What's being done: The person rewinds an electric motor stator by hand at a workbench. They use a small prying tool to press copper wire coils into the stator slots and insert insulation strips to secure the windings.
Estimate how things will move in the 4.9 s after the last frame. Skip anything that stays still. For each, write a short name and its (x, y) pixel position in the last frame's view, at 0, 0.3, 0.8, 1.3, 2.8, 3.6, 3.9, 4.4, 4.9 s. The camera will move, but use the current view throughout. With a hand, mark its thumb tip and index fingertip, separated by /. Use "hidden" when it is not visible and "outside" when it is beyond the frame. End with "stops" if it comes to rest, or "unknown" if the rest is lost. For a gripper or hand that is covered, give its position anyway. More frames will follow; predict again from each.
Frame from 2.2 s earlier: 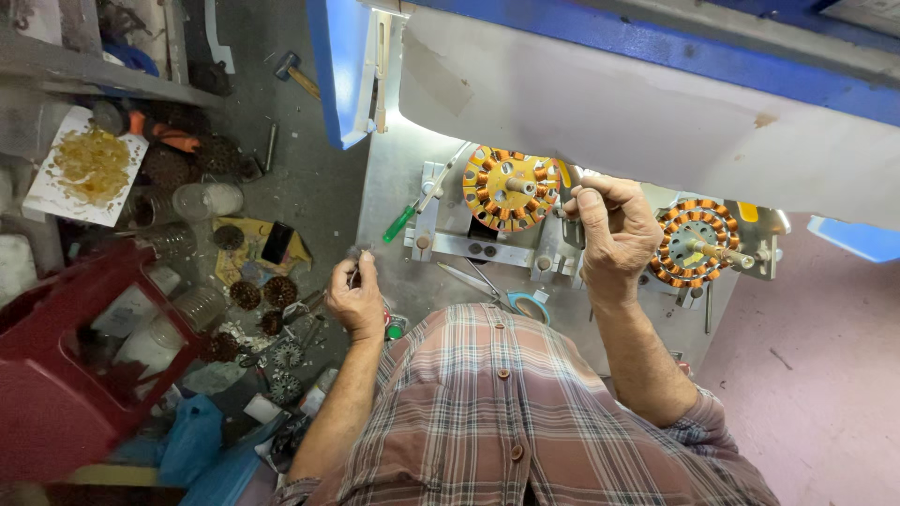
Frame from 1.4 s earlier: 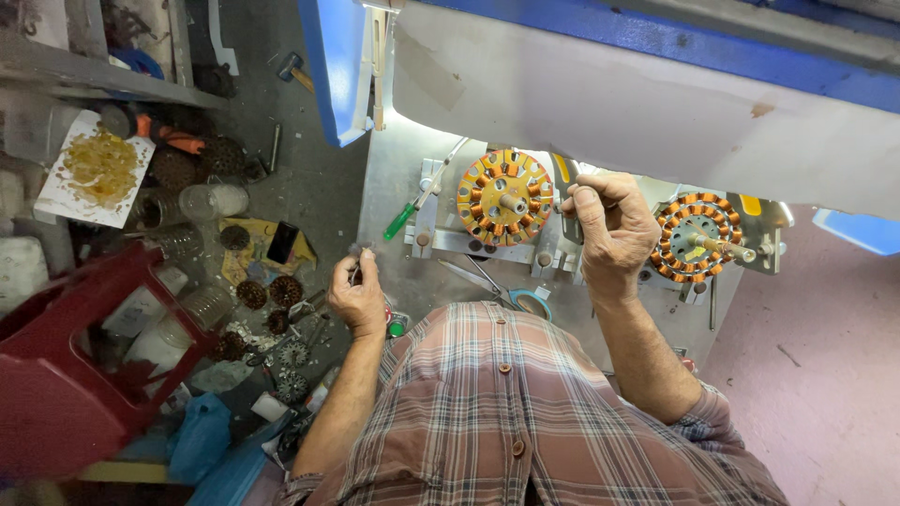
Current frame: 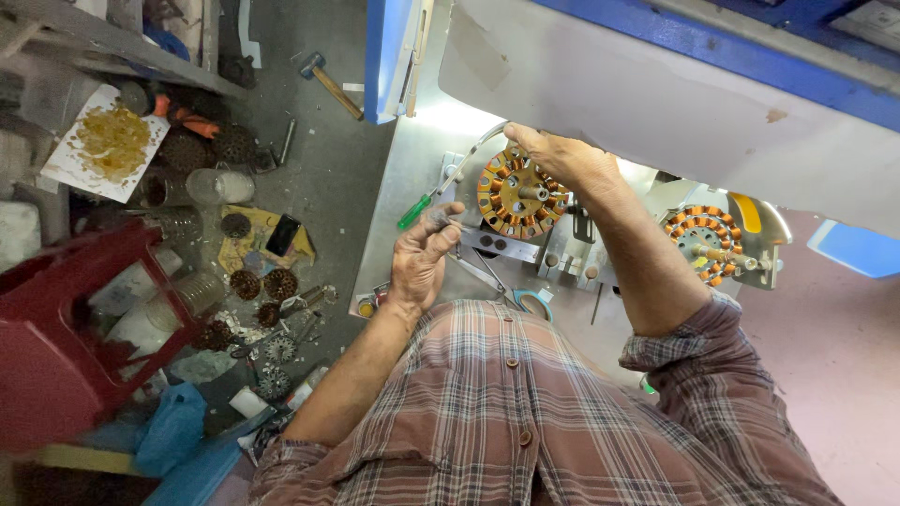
small bunch of grey insulation strips: (437, 219) (459, 208) (470, 199) (471, 201) (358, 240) (363, 236) (407, 212) (523, 219) (539, 213)
left hand: (455, 233)/(455, 214) (471, 228)/(473, 212) (481, 217)/(485, 186) (480, 216)/(491, 194) (374, 247)/(374, 241) (380, 246)/(375, 237) (423, 227)/(422, 222) (528, 231)/(522, 230) (535, 228)/(539, 223)
right hand: (506, 128)/(522, 125) (515, 133)/(530, 127) (512, 147)/(523, 142) (521, 152)/(528, 142) (402, 273)/(411, 252) (416, 270)/(397, 212) (454, 239)/(455, 198) (541, 227)/(538, 218) (559, 216)/(552, 213)

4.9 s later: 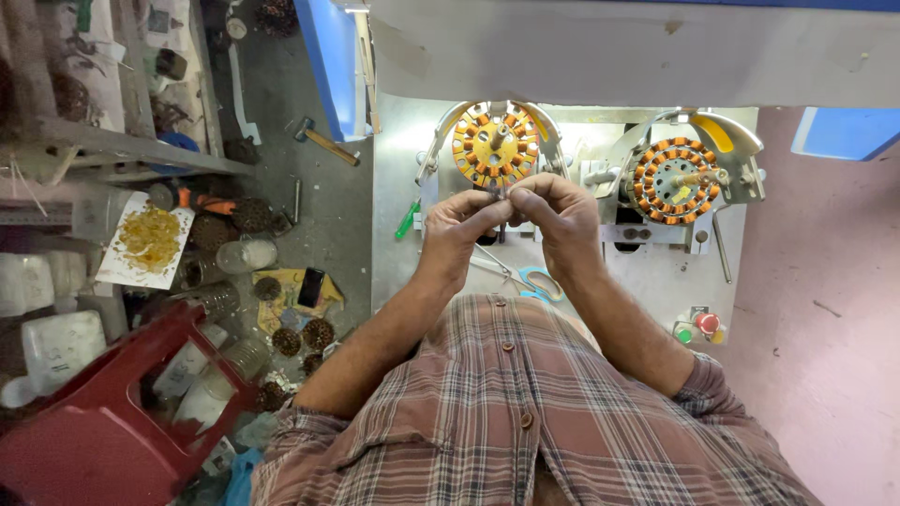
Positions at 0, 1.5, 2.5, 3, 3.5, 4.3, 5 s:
left hand: (500, 210)/(505, 205) (491, 209)/(495, 206) (489, 204)/(493, 202) (490, 205)/(494, 202) (488, 201)/(492, 200) stops
right hand: (520, 195)/(515, 194) (505, 195)/(501, 195) (507, 193)/(504, 195) (505, 193)/(501, 193) (511, 191)/(505, 189) (504, 199)/(505, 196) (506, 201)/(510, 176)

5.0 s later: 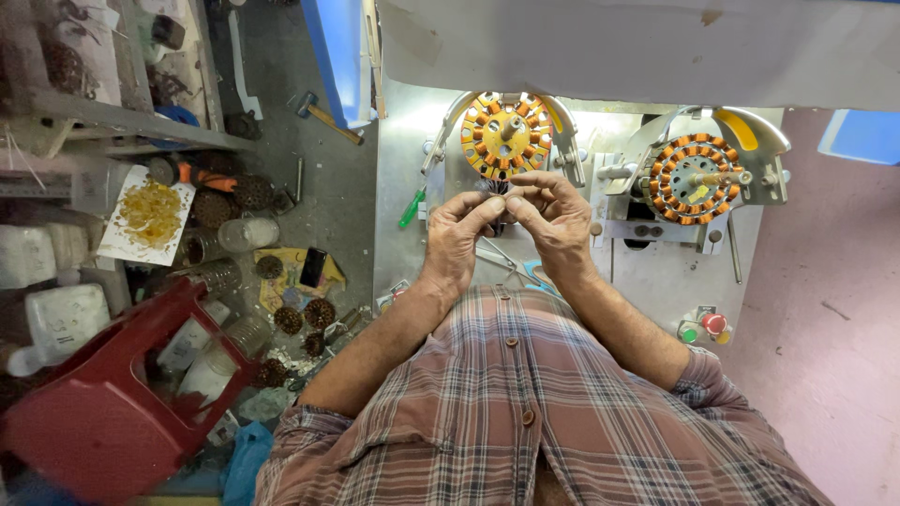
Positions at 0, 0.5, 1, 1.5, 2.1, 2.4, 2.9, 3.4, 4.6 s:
right hand: (515, 203)/(519, 178) (514, 203)/(520, 182) (515, 206)/(519, 181) (516, 197)/(513, 194) stops

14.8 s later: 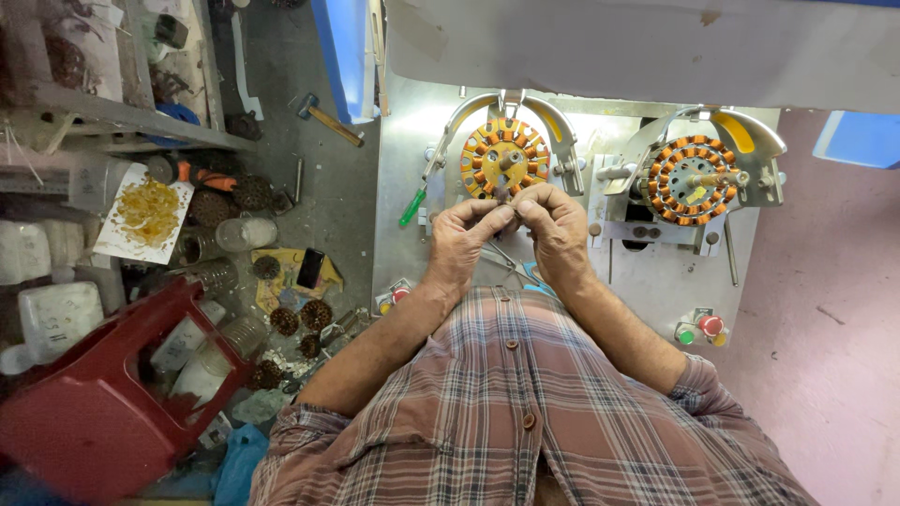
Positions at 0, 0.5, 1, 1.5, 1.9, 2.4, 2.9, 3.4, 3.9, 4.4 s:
small bunch of grey insulation strips: (508, 201) (512, 195) (525, 184) (528, 182) (521, 184) (523, 185) (523, 189) (522, 194) (520, 194) (515, 198)
left hand: (503, 213)/(507, 208) (509, 210)/(513, 209) (522, 190)/(526, 193) (523, 189)/(526, 190) (514, 192)/(518, 191) (517, 195)/(520, 195) (523, 200)/(526, 195) (514, 198)/(517, 197) (512, 197)/(515, 194) (507, 201)/(511, 198)
right hand: (525, 202)/(520, 207) (524, 196)/(521, 203) (545, 184)/(540, 185) (544, 182)/(539, 179) (539, 184)/(532, 178) (539, 184)/(532, 181) (533, 185)/(531, 189) (538, 183)/(533, 182) (538, 187)/(531, 192) (531, 186)/(521, 181)

